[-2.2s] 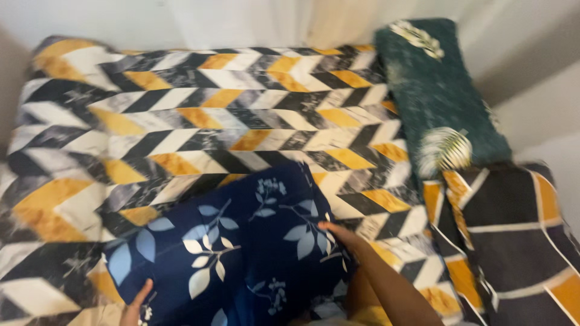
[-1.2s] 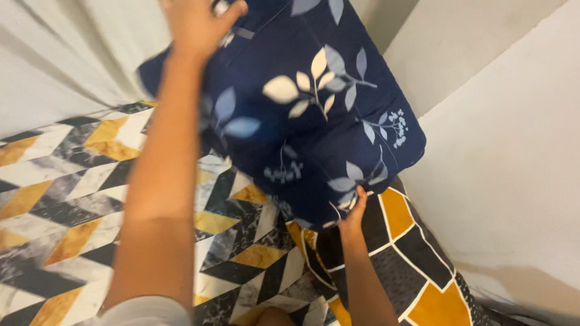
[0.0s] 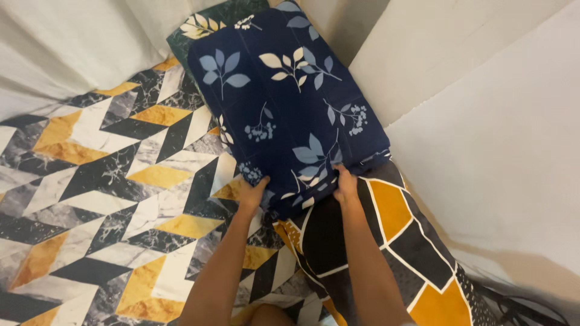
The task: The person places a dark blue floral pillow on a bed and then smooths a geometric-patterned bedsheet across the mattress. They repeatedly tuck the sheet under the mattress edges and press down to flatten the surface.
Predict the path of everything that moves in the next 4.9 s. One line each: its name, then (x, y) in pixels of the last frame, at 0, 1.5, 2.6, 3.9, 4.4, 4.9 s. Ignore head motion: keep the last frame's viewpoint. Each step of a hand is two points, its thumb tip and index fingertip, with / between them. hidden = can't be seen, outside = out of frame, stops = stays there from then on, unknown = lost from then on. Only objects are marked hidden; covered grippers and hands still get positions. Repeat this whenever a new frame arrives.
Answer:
dark blue floral pillow: (290, 107) (291, 113) (291, 113) (283, 119) (276, 116) (282, 121)
left hand: (268, 175)/(253, 166) (251, 218)/(225, 188) (226, 215)/(202, 185) (232, 104)/(224, 108) (230, 106)/(203, 95) (309, 123)/(291, 94)
right hand: (335, 160)/(343, 157) (241, 127)/(254, 90) (287, 81)/(306, 57) (328, 146)/(360, 133) (328, 142)/(360, 129) (332, 148)/(363, 135)

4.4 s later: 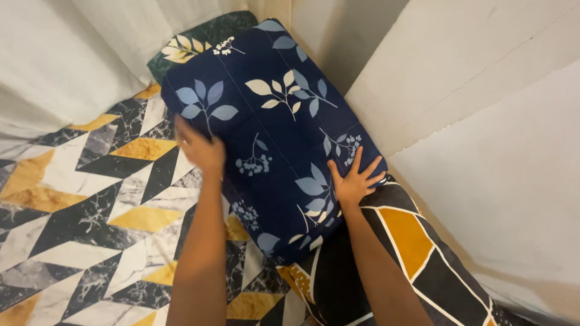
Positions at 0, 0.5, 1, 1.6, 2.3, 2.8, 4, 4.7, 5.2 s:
left hand: (223, 131)/(194, 120) (308, 146)/(288, 116) (304, 164)/(284, 135) (290, 150)/(265, 128) (292, 158)/(270, 136) (301, 171)/(278, 140) (126, 297)/(88, 296) (70, 314)/outside (59, 306)/outside
right hand: (328, 164)/(359, 148) (332, 169)/(363, 154) (334, 165)/(363, 152) (269, 105)/(282, 70) (304, 122)/(313, 96) (326, 164)/(351, 142) (154, 229)/(161, 195) (87, 199)/(94, 173) (10, 245)/(3, 223)

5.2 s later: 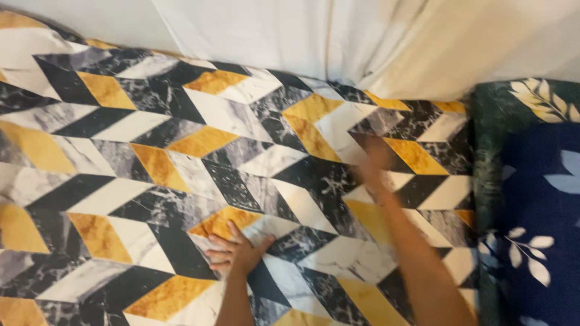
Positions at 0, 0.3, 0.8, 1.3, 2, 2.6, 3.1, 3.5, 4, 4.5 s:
left hand: (274, 238)/(230, 223) (276, 240)/(233, 226) (278, 238)/(236, 224) (276, 238)/(239, 225) (274, 246)/(233, 233) (250, 229)/(219, 221) (273, 225)/(267, 207) (123, 255)/(97, 252) (163, 236)/(124, 232) (170, 256)/(118, 251)
right hand: (302, 169)/(311, 149) (273, 155)/(285, 135) (258, 165)/(265, 143) (175, 198)/(167, 175) (337, 204)/(348, 194) (317, 256)/(363, 237) (292, 271)/(336, 244) (304, 267)/(345, 244) (305, 264)/(344, 241) (285, 186)/(314, 176)

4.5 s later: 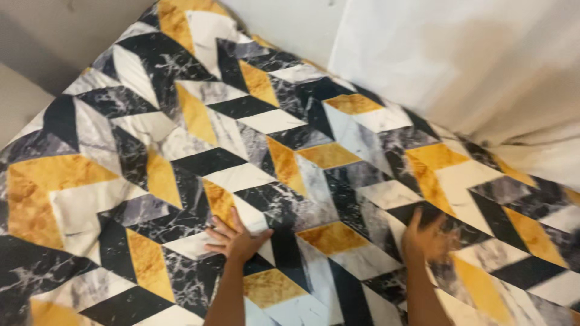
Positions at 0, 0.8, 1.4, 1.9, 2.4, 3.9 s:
left hand: (272, 233)/(229, 208) (266, 213)/(220, 202) (267, 215)/(219, 205) (264, 216)/(219, 205) (263, 213)/(216, 203) (263, 182)/(247, 165)
right hand: (407, 213)/(436, 215) (361, 126)/(383, 114) (266, 129)/(272, 108) (214, 134)/(226, 112) (254, 153)/(260, 134) (242, 232)/(273, 190)

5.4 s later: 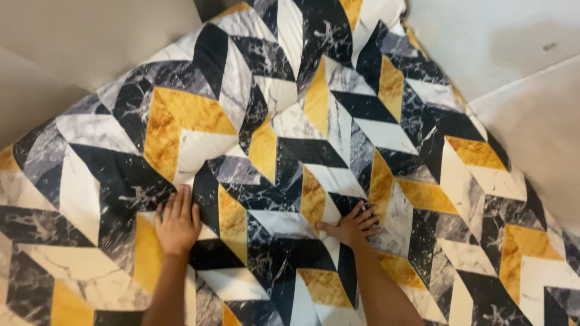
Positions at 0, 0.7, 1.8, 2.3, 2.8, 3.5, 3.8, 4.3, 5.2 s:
left hand: (203, 202)/(194, 185) (227, 217)/(206, 194) (302, 257)/(303, 233) (296, 251)/(299, 231) (178, 273)/(147, 254) (179, 273)/(151, 256) (178, 275)/(153, 260) (183, 271)/(156, 259) (98, 303)/(65, 295)
right hand: (319, 223)/(367, 204) (322, 233)/(369, 211) (356, 256)/(353, 249) (316, 249)/(323, 230) (319, 231)/(330, 210) (192, 273)/(192, 262) (305, 169)/(324, 154) (184, 242)/(183, 227) (222, 282)/(234, 257)

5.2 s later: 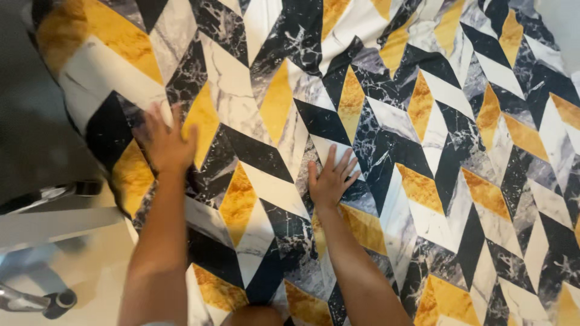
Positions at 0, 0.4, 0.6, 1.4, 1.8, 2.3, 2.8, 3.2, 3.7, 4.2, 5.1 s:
left hand: (202, 127)/(180, 105) (277, 204)/(277, 179) (191, 162)/(158, 148) (233, 192)/(195, 161) (235, 190)/(188, 163) (232, 182)/(195, 161) (238, 172)/(200, 151) (243, 177)/(204, 155) (233, 224)/(225, 204) (255, 286)/(252, 250) outside
right hand: (312, 163)/(336, 146) (319, 162)/(342, 145) (320, 160)/(343, 143) (154, 142)/(158, 121) (324, 111)/(333, 99) (258, 228)/(260, 208) (333, 228)/(383, 226) (335, 235)/(385, 232) (359, 241)/(390, 240) (312, 311)/(316, 295) outside

